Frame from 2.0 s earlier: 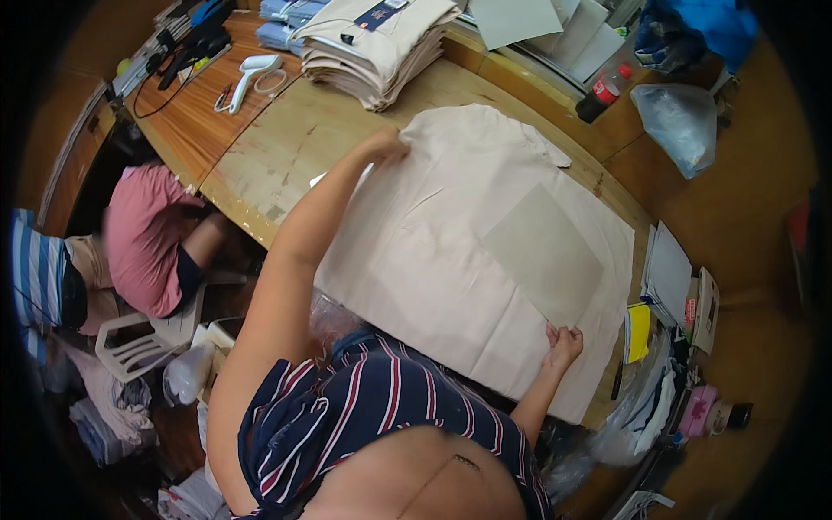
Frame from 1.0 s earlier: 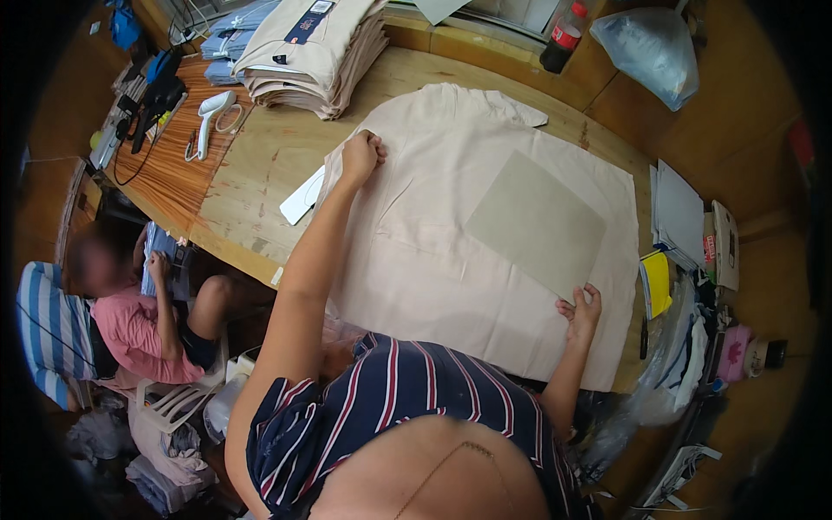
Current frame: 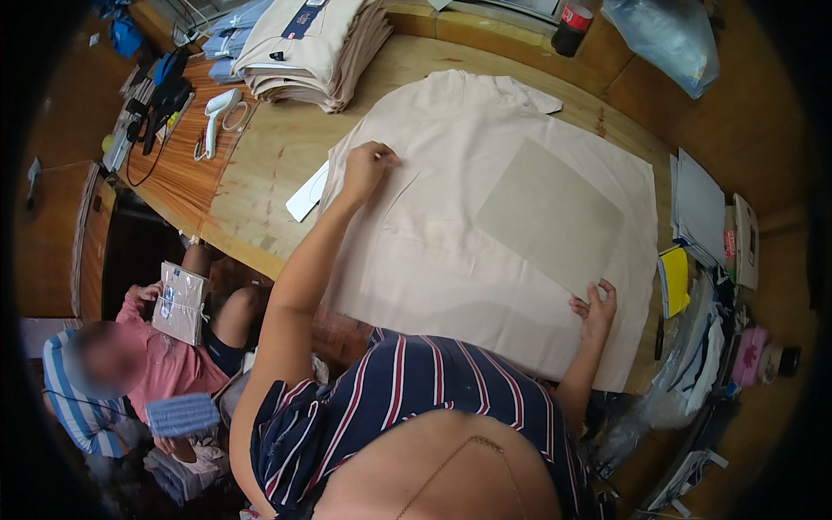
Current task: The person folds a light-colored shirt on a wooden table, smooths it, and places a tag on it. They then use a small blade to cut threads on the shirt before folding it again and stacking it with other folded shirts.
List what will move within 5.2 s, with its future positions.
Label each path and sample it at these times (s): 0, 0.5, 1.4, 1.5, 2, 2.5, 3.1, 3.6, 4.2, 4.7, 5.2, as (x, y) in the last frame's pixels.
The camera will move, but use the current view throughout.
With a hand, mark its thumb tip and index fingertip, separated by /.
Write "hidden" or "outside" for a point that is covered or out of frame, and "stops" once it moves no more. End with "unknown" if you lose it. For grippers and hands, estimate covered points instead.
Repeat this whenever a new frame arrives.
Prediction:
cream shirt: (471, 227) (464, 229) (451, 276) (451, 276) (451, 276) (451, 276) (451, 276) (525, 204) (549, 274) (487, 301) (399, 302)
grey cardboard sheet: (551, 218) (551, 217) (545, 222) (493, 227) (382, 251) (370, 238) (387, 223) (384, 303) stops
navy and white hang tag: (307, 194) (307, 194) (307, 194) (307, 194) (266, 200) stops
left hand: (392, 159)/(393, 158) (378, 156)/(382, 156) (227, 276)/(216, 278) (264, 274)/(252, 267) (263, 207)/(250, 192) (324, 273)/(313, 260) (334, 278)/(329, 265) (400, 101)/(384, 92) (336, 185)/(342, 168) (350, 284)/(349, 265) (358, 284)/(357, 266)
right hand: (591, 282)/(598, 282) (592, 282)/(599, 282) (599, 274)/(606, 260) (572, 271)/(584, 248) (462, 278)/(471, 265) (453, 273)/(466, 257) (448, 285)/(464, 260) (646, 184)/(660, 191) (683, 296)/(688, 285) (633, 254)/(631, 244) (469, 131)/(463, 125)

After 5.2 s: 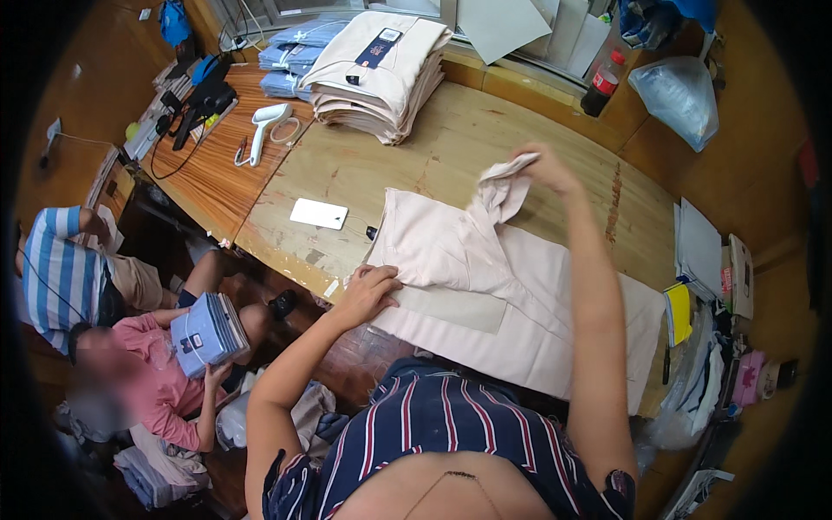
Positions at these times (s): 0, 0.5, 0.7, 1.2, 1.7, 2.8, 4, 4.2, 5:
cream shirt: (501, 286) (506, 305) (552, 309) (552, 318) (577, 312) (584, 336) (497, 244) (490, 241) (566, 303)
left hand: (396, 304)/(398, 287) (385, 301)/(385, 273) (377, 288)/(396, 257) (417, 235)/(418, 213) (419, 217)/(413, 187) (390, 205)/(398, 199) (375, 249)/(379, 225) (375, 248)/(380, 223) (364, 255)/(375, 221)
right hand: (513, 173)/(508, 168) (502, 425)/(489, 413) (432, 422)/(432, 411) (607, 300)/(605, 294) (620, 311)/(635, 296) (660, 342)/(656, 334) (567, 159)/(583, 161) (536, 148)/(552, 146) (610, 340)/(609, 332)

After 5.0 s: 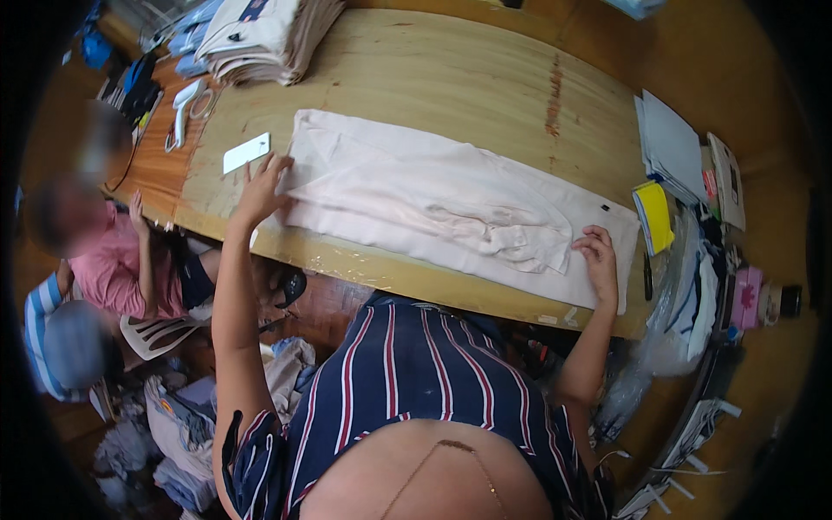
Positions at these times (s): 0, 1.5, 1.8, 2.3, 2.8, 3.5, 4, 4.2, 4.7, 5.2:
cream shirt: (449, 201) (404, 201) (392, 198) (387, 215) (413, 220) (440, 214) (422, 88) (422, 62) (434, 203) (441, 200)
navy and white hang tag: (246, 153) (246, 153) (246, 153) (246, 153) (246, 153) (246, 153) (337, 60) (410, 9) (384, 204) (390, 194)
left hand: (288, 200)/(291, 163) (486, 239)/(497, 194) (511, 286)/(524, 250) (506, 235)/(512, 228) (343, 226)/(338, 223) (375, 176)/(361, 179) (339, 59)/(336, 38) (343, 106)/(337, 93) (362, 275)/(375, 264) (388, 185)/(357, 146)
right hand: (582, 252)/(579, 243) (517, 261)/(516, 252) (477, 197)/(468, 171) (579, 198)/(579, 181) (408, 137)/(418, 134) (471, 137)/(487, 126) (505, 44)/(515, 24) (531, 119)/(528, 103) (517, 279)/(505, 274) (418, 200)/(426, 177)

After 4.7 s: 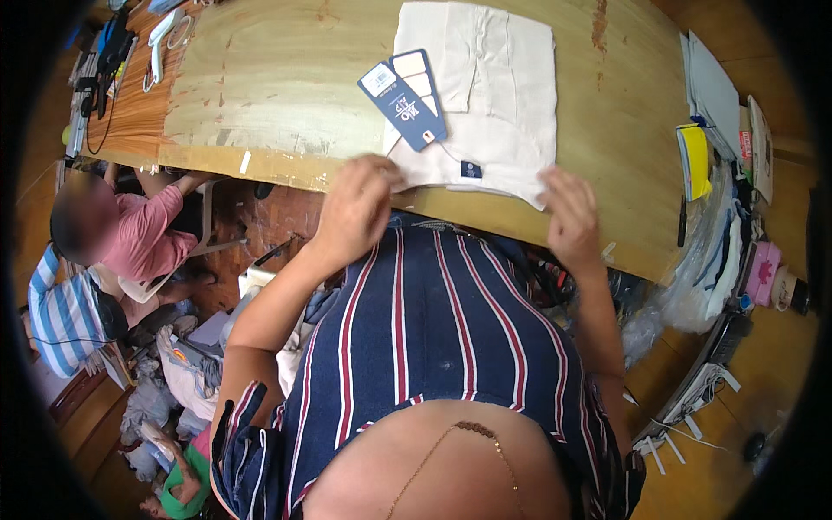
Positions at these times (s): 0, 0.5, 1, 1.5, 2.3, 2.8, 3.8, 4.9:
cream shirt: (474, 104) (482, 100) (482, 100) (443, 71) outside outside hidden outside
navy and white hang tag: (406, 104) (407, 95) (478, 93) (478, 93) outside hidden hidden outside
cream shirt: hidden hidden hidden hidden hidden (541, 422) (518, 379) (548, 390)
left hand: (379, 191)/(396, 178) (407, 84)/(368, 39) (411, 67)/(353, 27) (380, 120)/(348, 92) unknown
right hand: (560, 202)/(548, 195) (446, 101)/(455, 75) (567, 143)/(586, 123) (506, 134)/(499, 105) outside (581, 301)/(601, 306) (434, 436)/(422, 426) (553, 412)/(587, 392)

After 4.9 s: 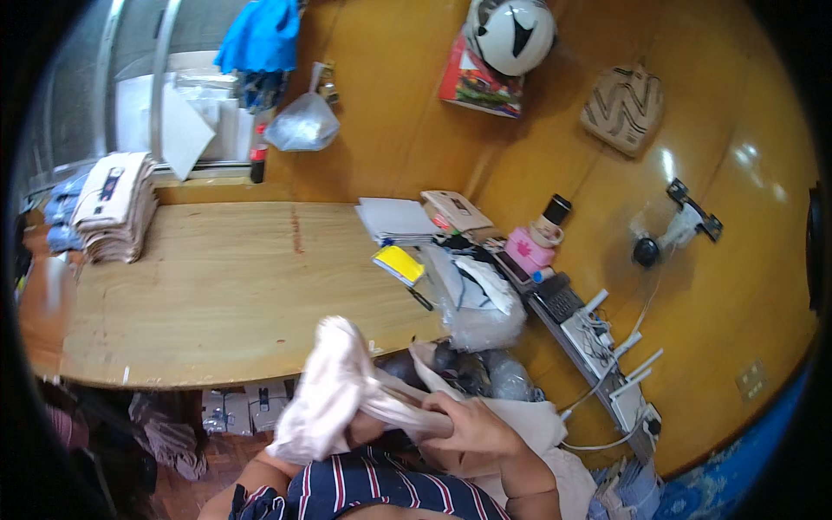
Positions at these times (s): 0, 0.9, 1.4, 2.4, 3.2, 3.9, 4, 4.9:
cream shirt: (358, 396) (272, 249) (244, 302) (254, 281) (252, 277) (255, 282) stops
black thread snips: (420, 299) (420, 299) (420, 299) (428, 299) (235, 278) (231, 284) (228, 285) (221, 280)
left hand: (364, 391)/(358, 371) (200, 206)/(198, 185) (181, 298)/(176, 281) (219, 286)/(221, 279) (220, 284)/(220, 283) (209, 290)/(209, 288) (207, 288)/(208, 287) (197, 291)/(196, 289)
right hand: (423, 440)/(426, 407) (453, 239)/(459, 232) (332, 288)/(344, 275) (441, 310)/(447, 305) (240, 294)/(246, 285) (233, 297)/(237, 291) (232, 297)/(234, 290) (219, 290)/(227, 287)

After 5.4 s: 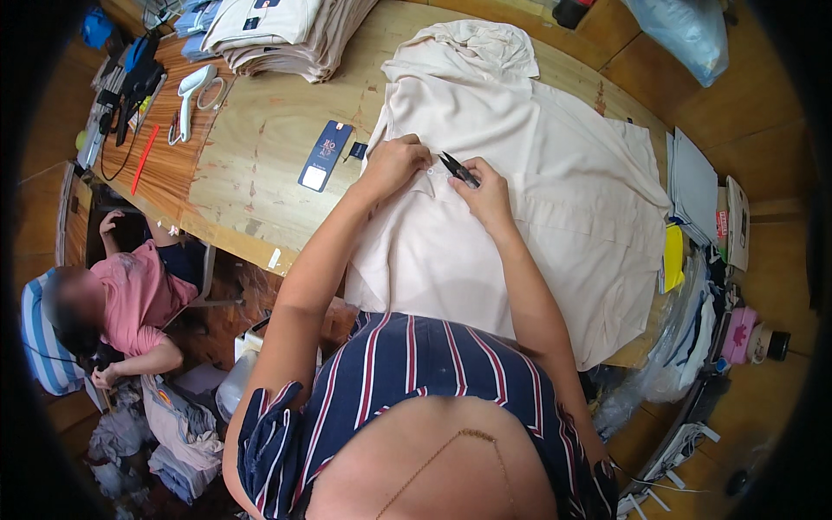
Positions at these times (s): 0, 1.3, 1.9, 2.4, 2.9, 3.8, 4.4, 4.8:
cream shirt: (514, 201) (511, 198) (511, 209) (507, 204) (500, 208) (499, 216) (495, 218) (506, 213)
black thread snips: (459, 170) (457, 173) (665, 318) (648, 331) (653, 322) hidden hidden hidden
left hand: (423, 164)/(426, 160) (424, 158)/(424, 157) (219, 200)/(211, 192) (397, 219)/(399, 184) (403, 221)/(403, 185) (427, 242)/(426, 236) (319, 237)/(304, 224) (388, 181)/(386, 178)
right hand: (451, 180)/(463, 173) (454, 182)/(459, 175) (664, 322)/(678, 321) (616, 272)/(631, 257) (650, 335)/(658, 322) (670, 253)/(690, 240) (496, 241)/(499, 222) (453, 182)/(453, 179)

